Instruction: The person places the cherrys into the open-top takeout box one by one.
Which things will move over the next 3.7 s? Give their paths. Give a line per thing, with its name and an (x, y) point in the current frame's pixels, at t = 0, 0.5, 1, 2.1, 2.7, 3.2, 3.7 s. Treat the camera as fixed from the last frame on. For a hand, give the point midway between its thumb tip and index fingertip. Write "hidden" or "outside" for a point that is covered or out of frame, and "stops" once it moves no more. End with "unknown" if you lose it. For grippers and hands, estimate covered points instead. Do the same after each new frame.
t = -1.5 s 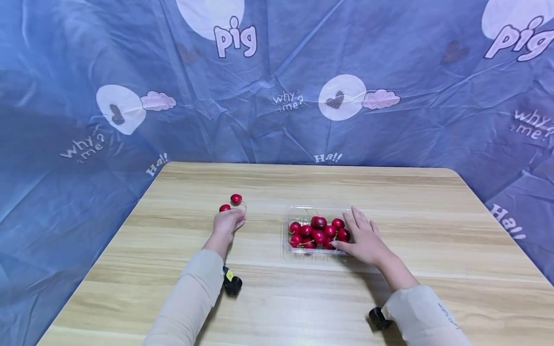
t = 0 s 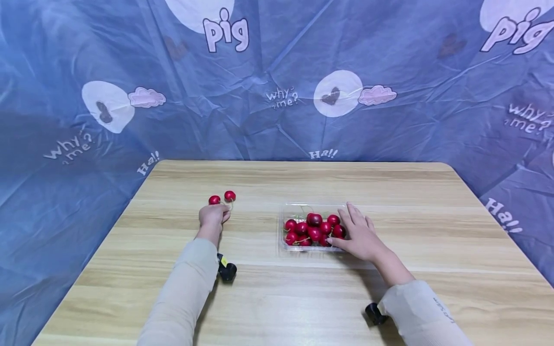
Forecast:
pair of red cherries: (222, 199) (222, 200) (229, 203) (271, 204) (291, 208) (300, 211) (300, 212)
left hand: (231, 208) (226, 207) (230, 211) (272, 214) (292, 214) (302, 215) (304, 214)

